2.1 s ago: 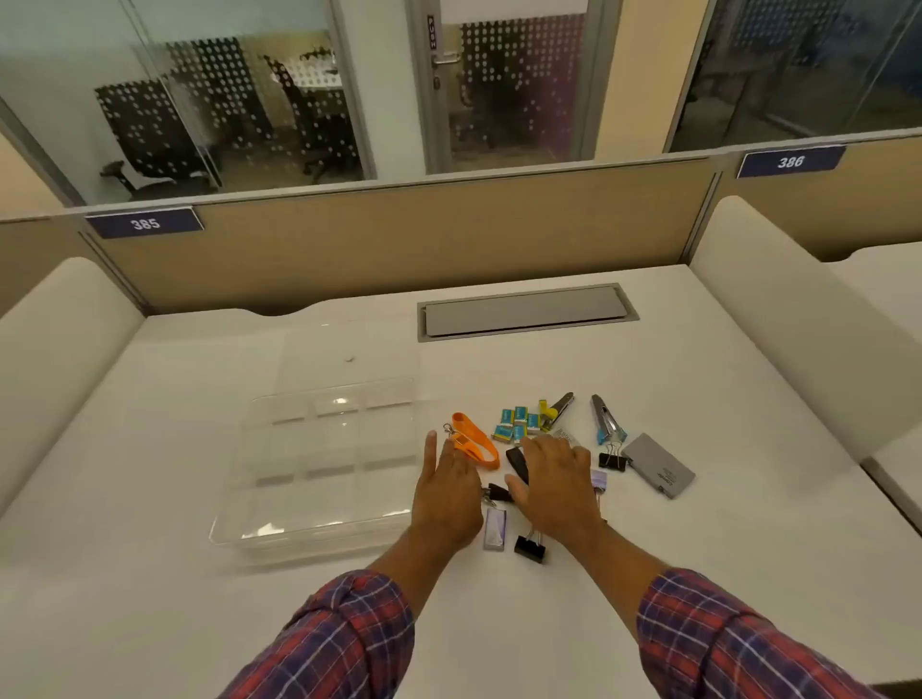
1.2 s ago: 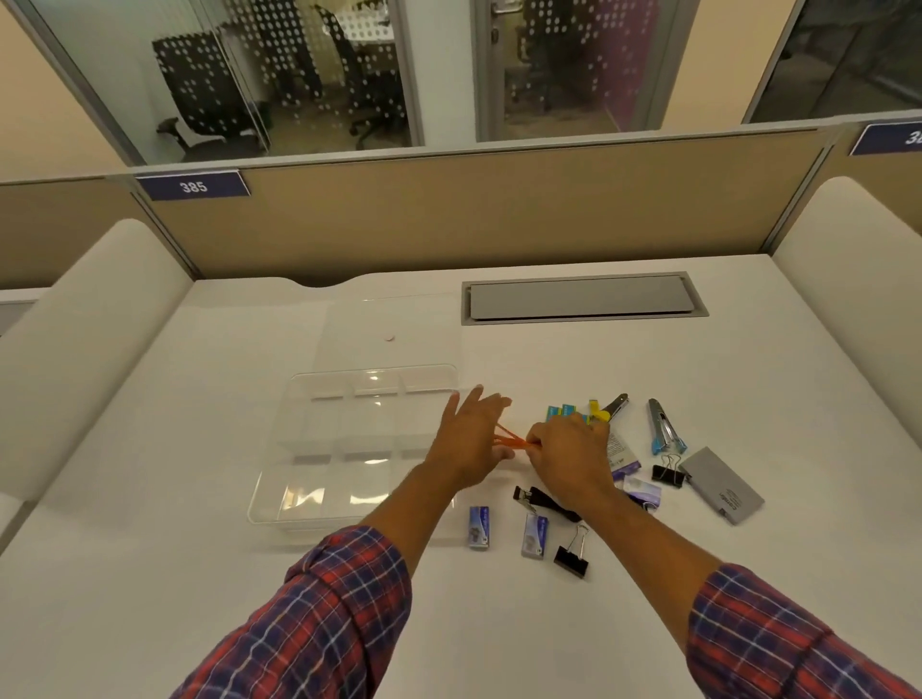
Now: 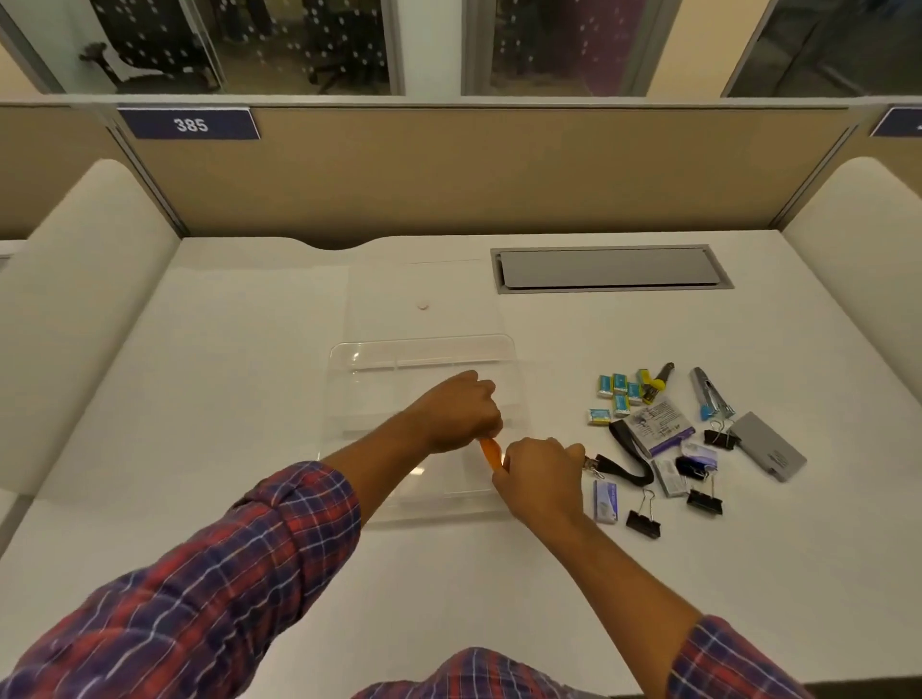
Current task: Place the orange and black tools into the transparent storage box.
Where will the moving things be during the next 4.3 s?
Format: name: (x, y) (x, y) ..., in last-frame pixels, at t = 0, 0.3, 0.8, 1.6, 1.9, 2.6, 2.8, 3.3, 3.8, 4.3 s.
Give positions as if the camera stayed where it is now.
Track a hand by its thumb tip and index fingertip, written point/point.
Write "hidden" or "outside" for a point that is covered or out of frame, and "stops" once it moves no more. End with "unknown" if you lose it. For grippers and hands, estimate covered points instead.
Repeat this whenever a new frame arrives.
black lanyard: (630, 457) (630, 457) (630, 457) (615, 449) (612, 453) (523, 423) (509, 425) (501, 436) (510, 451) (510, 451)
left hand: (478, 428)/(476, 434) (453, 426)/(455, 441) (518, 419)/(519, 407) (591, 496)/(594, 460) (583, 475)/(595, 433) (486, 450)/(470, 410) (482, 454)/(467, 415) (478, 455)/(462, 417) (485, 455)/(465, 413) (568, 448)/(542, 400)
right hand: (499, 458)/(511, 470) (498, 453)/(512, 468) (555, 443)/(561, 428) (610, 467)/(621, 453) (613, 463)/(618, 468) (525, 429)/(530, 436) (511, 434)/(522, 439) (512, 443)/(516, 446) (510, 449)/(529, 414) (609, 449)/(631, 417)

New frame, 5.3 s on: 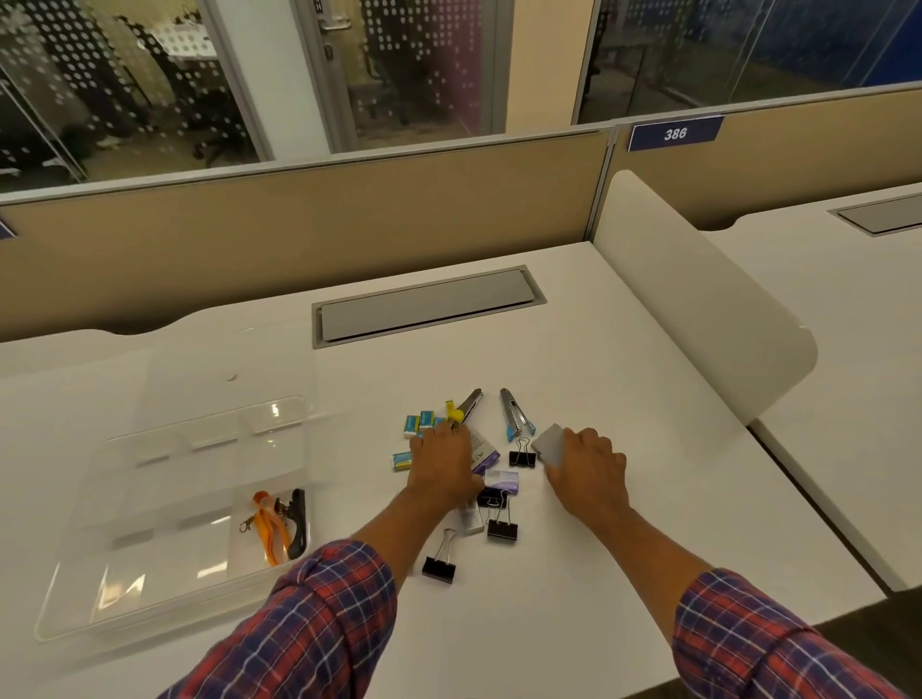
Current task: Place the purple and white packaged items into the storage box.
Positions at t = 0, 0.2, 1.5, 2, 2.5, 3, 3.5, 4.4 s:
flat grey and purple packet: (553, 445) (554, 447) (277, 449) (263, 447) (236, 460) (234, 461) (232, 462) hidden
white and purple printed packet: (480, 453) (476, 454) (218, 477) (134, 502) (164, 484) (221, 447) (277, 436) (256, 459)
left hand: (478, 480)/(460, 436) (478, 485)/(459, 435) (217, 491)/(182, 463) (129, 515)/(86, 485) (160, 492)/(132, 464) (223, 475)/(173, 428) (234, 499)/(227, 463) (226, 497)/(214, 459)
right hand: (551, 465)/(568, 446) (548, 467)/(573, 450) (276, 433)/(285, 427) (255, 453)/(276, 420) (229, 433)/(242, 432) (200, 467)/(217, 458) (263, 441)/(280, 426) (233, 488)/(263, 430)

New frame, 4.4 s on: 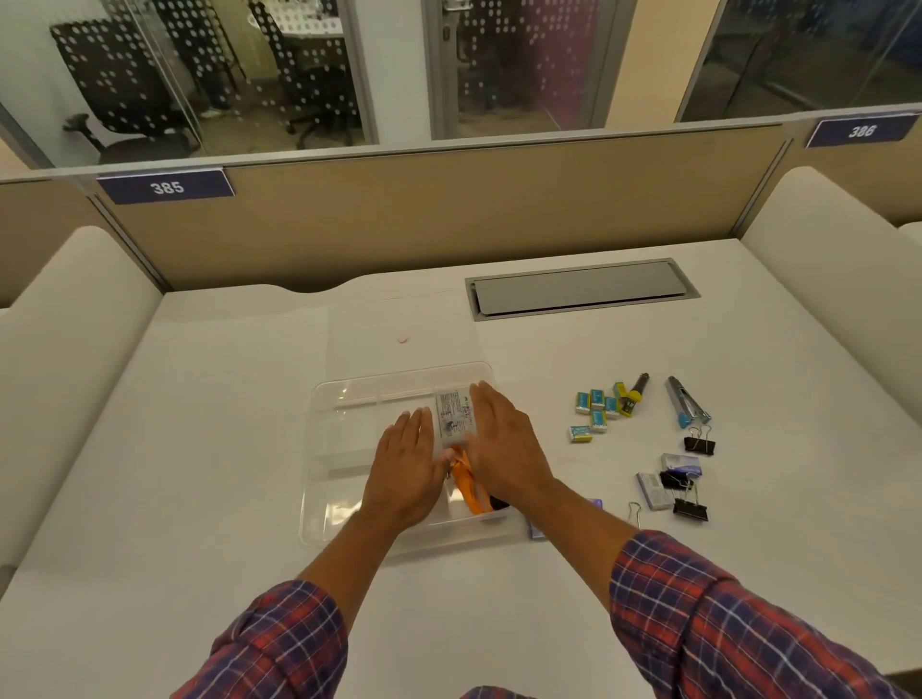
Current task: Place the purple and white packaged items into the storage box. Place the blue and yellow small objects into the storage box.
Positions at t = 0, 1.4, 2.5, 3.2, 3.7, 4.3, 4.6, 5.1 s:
bunch of small blue and yellow boxes: (582, 415) (583, 408) (576, 427) (519, 432) (372, 429) (359, 426) (374, 399) (422, 423)
bunch of small blue and yellow boxes: (602, 409) (601, 416) (619, 421) (566, 405) (425, 391) (400, 424) (411, 427) (411, 427)
left hand: (449, 445)/(424, 411) (591, 434)/(580, 399) (588, 435)/(566, 414) (521, 413)/(511, 410) (373, 419)/(365, 415) (362, 420)/(349, 410) (382, 403)/(369, 388) (420, 425)/(411, 418)
right hand: (455, 438)/(477, 389) (600, 427)/(596, 399) (613, 423)/(614, 413) (572, 397)/(561, 388) (409, 410)/(410, 389) (405, 430)/(399, 415) (433, 393)/(427, 380) (499, 422)/(498, 402)

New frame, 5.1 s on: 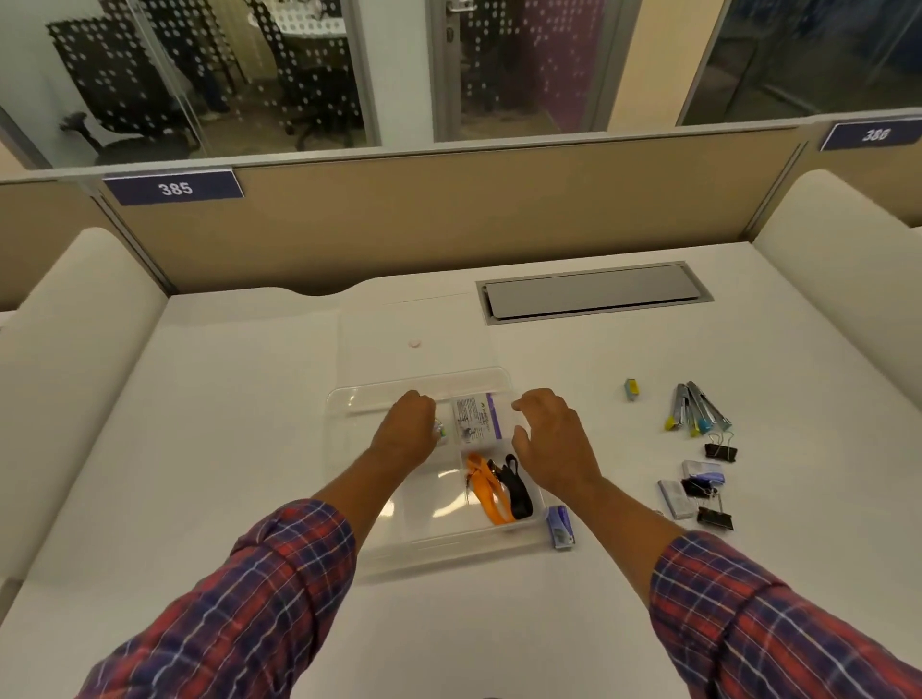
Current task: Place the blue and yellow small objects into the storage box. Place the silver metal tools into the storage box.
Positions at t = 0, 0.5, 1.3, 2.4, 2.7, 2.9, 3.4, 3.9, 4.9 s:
single small blue and yellow box: (631, 388) (631, 388) hidden (430, 430) (437, 432) hidden hidden hidden hidden
left hand: (437, 432)/(428, 425) (497, 417)/(478, 395) (554, 448)/(524, 405) (434, 462)/(400, 423) (431, 462)/(402, 423) (444, 460)/(413, 419) (569, 431)/(542, 384) (686, 425)/(653, 385) (640, 406)/(648, 377)
right hand: (519, 429)/(518, 409) (571, 434)/(576, 408) (626, 394)/(620, 384) (433, 436)/(436, 429) (447, 437)/(444, 421) (472, 435)/(477, 411) (600, 426)/(609, 405) (717, 410)/(725, 404) (738, 416)/(715, 389)

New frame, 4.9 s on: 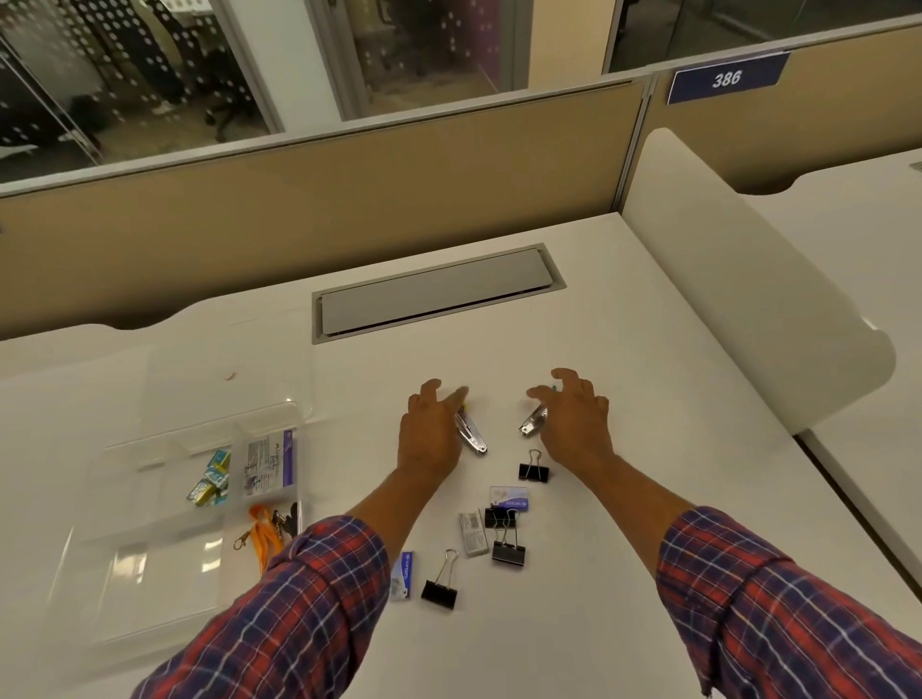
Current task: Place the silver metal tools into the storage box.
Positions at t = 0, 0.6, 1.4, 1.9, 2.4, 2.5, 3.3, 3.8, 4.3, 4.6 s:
yellow and silver stapler: (470, 432) (464, 410) (297, 438) (67, 521) (10, 555) (10, 556) (138, 470) (152, 472) (145, 495) (145, 495)
blue and silver stapler: (536, 419) (530, 394) (355, 427) (146, 489) (103, 489) (108, 495) hidden hidden (129, 502) (129, 502)
left hand: (446, 428)/(460, 392) (468, 424)/(434, 404) (299, 452)/(295, 449) (72, 536)/(61, 539) (12, 561)/(7, 576) (10, 561)/(5, 574) (128, 488)/(123, 491) (145, 490)/(139, 477) (300, 489)/(277, 445) (390, 526)/(373, 474)
right hand: (553, 427)/(533, 398) (526, 410)/(539, 393) (342, 443)/(365, 411) (121, 514)/(150, 472) (113, 502)/(117, 472) (117, 502)/(123, 473) (214, 483)/(212, 476) (223, 528)/(243, 471) (320, 509)/(347, 449) (429, 520)/(444, 473)

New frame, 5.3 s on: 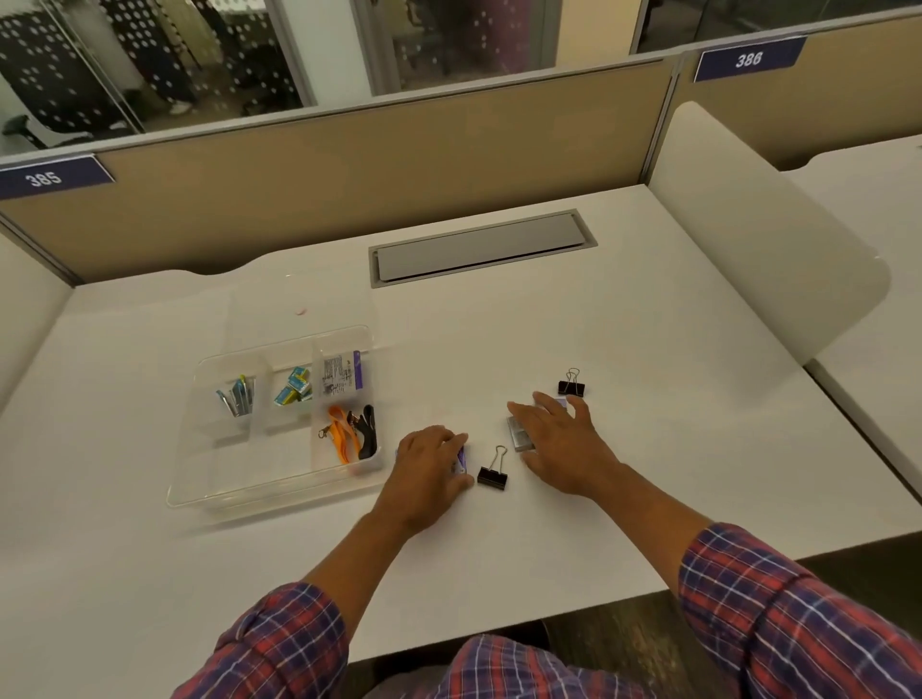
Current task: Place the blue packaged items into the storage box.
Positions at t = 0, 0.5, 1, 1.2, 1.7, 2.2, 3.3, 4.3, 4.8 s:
small blue and white pack: (406, 466) (406, 466) (406, 466) (406, 466) (426, 458) (430, 426) (151, 437) (222, 443) (230, 445)
small blue and white pack: (460, 458) (409, 465) (408, 472) (408, 475) (407, 482) hidden (129, 462) (227, 449) hidden
small blue and white pack: (520, 432) (517, 393) (551, 384) (562, 380) hidden hidden hidden hidden hidden
small blue and white pack: (549, 407) (549, 407) (549, 407) (549, 407) (547, 406) (542, 395) (219, 425) (219, 475) hidden
left hand: (472, 470)/(463, 430) (403, 451)/(426, 444) (430, 474)/(392, 481) (435, 468)/(395, 474) (433, 464)/(419, 467) (430, 440)/(430, 444) (149, 446)/(141, 453) (216, 451)/(216, 429) (243, 445)/(234, 411)
right hand: (527, 452)/(516, 407) (516, 391)/(510, 383) (542, 353)/(537, 378) (552, 360)/(549, 364) (559, 408)/(555, 403) (545, 404)/(557, 400) (210, 440)/(213, 425) (270, 429)/(258, 418) (290, 429)/(288, 396)

